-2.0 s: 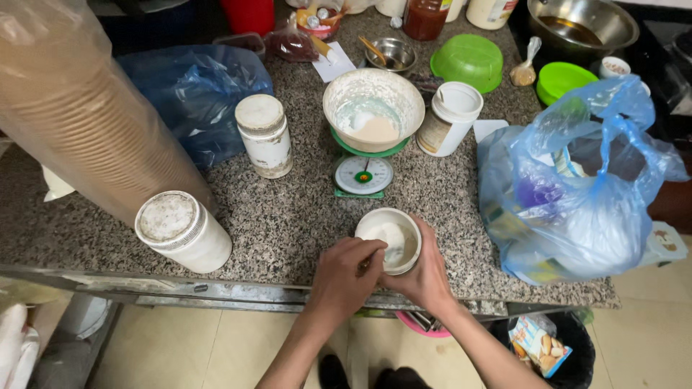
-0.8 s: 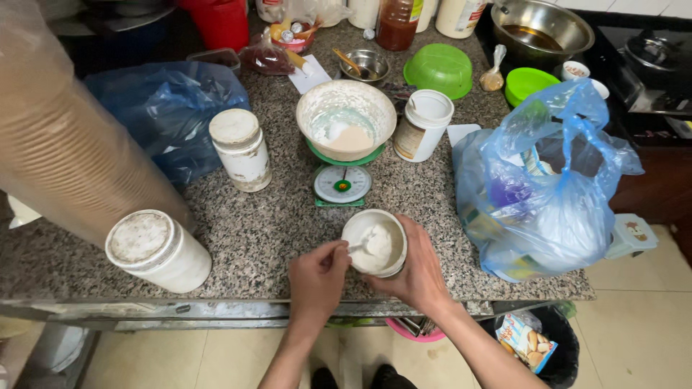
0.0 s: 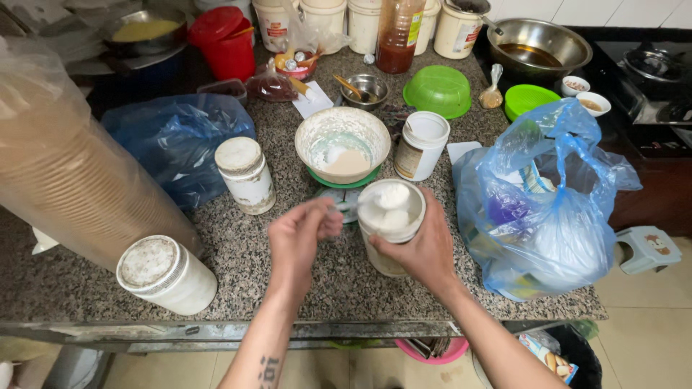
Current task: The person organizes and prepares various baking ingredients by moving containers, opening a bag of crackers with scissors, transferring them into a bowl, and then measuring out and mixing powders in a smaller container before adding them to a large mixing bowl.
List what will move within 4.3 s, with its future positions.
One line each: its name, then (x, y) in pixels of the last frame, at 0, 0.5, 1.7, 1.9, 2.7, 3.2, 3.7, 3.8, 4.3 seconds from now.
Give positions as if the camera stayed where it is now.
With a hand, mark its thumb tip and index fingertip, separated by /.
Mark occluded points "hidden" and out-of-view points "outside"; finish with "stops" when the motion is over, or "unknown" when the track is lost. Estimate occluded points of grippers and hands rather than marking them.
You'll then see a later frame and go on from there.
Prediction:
open white powder jar with brown label: (391, 227) (391, 237) (360, 255) (363, 248) (381, 249) (355, 259) (351, 266) (351, 262) (355, 260)
small clear plastic spoon: (373, 201) hidden (334, 248) (335, 237) (309, 139) (331, 252) (336, 257) stops
left hand: (322, 209)/(329, 202) (320, 161)/(328, 152) (299, 255)/(308, 248) (290, 244)/(299, 235) (291, 164)/(297, 155) (305, 250)/(314, 244) (320, 258)/(325, 252) (306, 255)/(314, 248) (315, 257)/(322, 252)
right hand: (367, 238)/(417, 184) (369, 246)/(417, 195) (346, 288)/(380, 223) (347, 272)/(387, 213) (361, 265)/(408, 213) (336, 290)/(374, 225) (335, 300)/(368, 233) (335, 296)/(371, 230) (338, 294)/(375, 226)

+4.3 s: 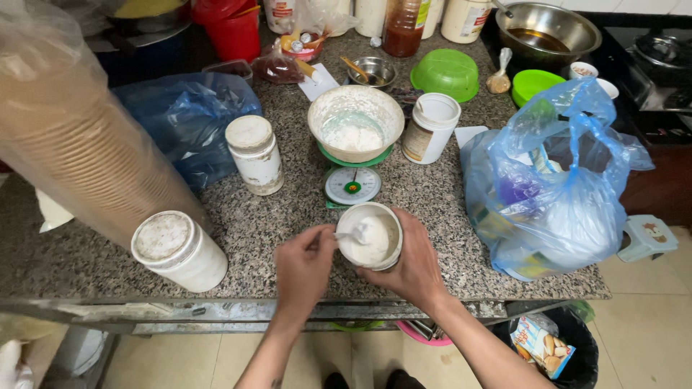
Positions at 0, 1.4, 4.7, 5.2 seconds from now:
open white powder jar with brown label: (369, 238) (383, 227) hidden hidden
small clear plastic spoon: (350, 234) (360, 196) hidden hidden
left hand: (331, 234)/(337, 229) (310, 201)/(319, 194) outside outside
right hand: (352, 271)/(389, 205) (371, 241)/(413, 190) unknown

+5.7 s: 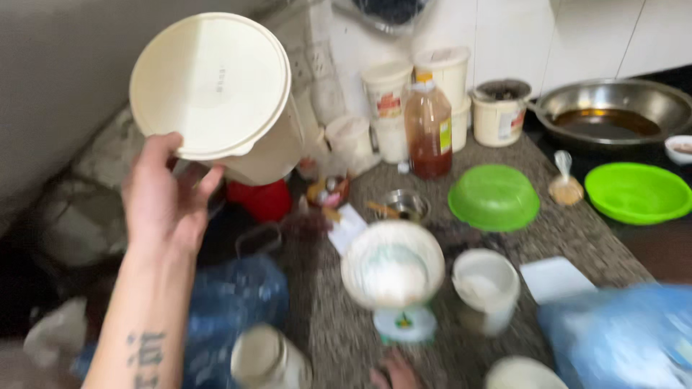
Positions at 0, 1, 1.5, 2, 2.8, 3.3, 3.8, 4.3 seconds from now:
cream plastic tub of yellow powder: (238, 113) outside outside outside outside outside outside outside
round cream tub lid: (210, 85) outside outside outside outside stops
left hand: (181, 140)/(172, 141) outside outside outside outside outside outside outside
right hand: (374, 367)/(377, 367) outside outside outside outside outside outside outside

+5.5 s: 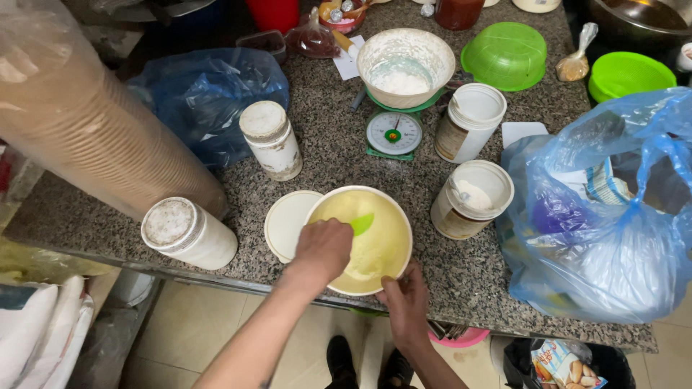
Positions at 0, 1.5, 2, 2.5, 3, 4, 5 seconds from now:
cream plastic tub of yellow powder: (359, 241) (361, 234) (361, 233) (353, 227) (371, 209) (377, 192) (376, 192)
green plastic scoop: (360, 225) (374, 251) (361, 231) (377, 244) (353, 221) (375, 55) (379, 49)
left hand: (339, 248)/(339, 259) (351, 275)/(349, 277) (319, 262)/(353, 229) (369, 264)/(371, 252) (337, 239)/(338, 220) (354, 79)/(358, 67) (363, 64)/(364, 52)
right hand: (384, 278)/(390, 267) (389, 275)/(395, 265) (391, 269)/(400, 269) (386, 259)/(395, 238) (403, 232)/(416, 244) (410, 210)/(417, 222) (407, 210)/(414, 220)

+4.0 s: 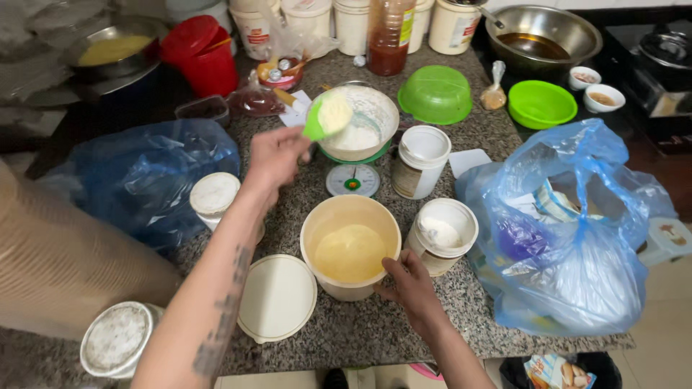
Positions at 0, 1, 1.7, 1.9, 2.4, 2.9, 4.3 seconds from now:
cream plastic tub of yellow powder: (350, 246) (350, 247) (350, 248) (350, 248) (349, 247) (337, 260) (352, 262)
round cream tub lid: (276, 297) (276, 297) (276, 297) (276, 297) (276, 297) (276, 297) (349, 250)
green plastic scoop: (325, 117) (327, 108) (329, 111) (327, 102) (322, 109) (320, 235) hidden
left hand: (308, 141)/(310, 128) (313, 124)/(311, 111) (315, 125)/(317, 114) (311, 119)/(313, 107) (300, 130)/(306, 120) (319, 262)/(319, 259) (354, 299)/(362, 276)
right hand: (387, 259)/(397, 270) (384, 259)/(393, 268) (383, 258)/(392, 270) (383, 258)/(393, 269) (385, 260)/(394, 269) (366, 290)/(374, 293) (399, 209)/(376, 221)

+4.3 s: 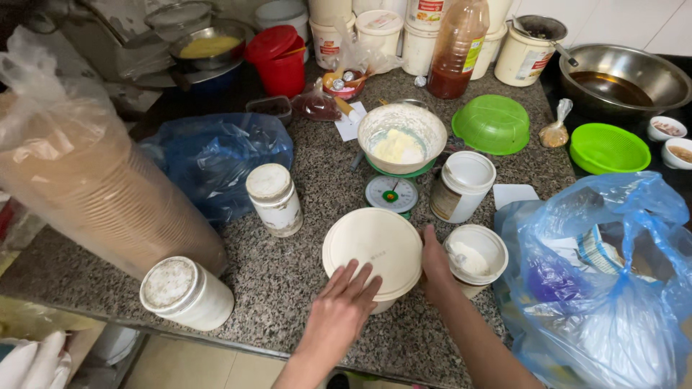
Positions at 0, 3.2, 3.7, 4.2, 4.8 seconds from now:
cream plastic tub of yellow powder: (373, 265) outside outside stops
round cream tub lid: (372, 253) outside outside stops
left hand: (368, 298)/(379, 279) outside outside (346, 250)/(344, 231) (367, 151)/(349, 145)

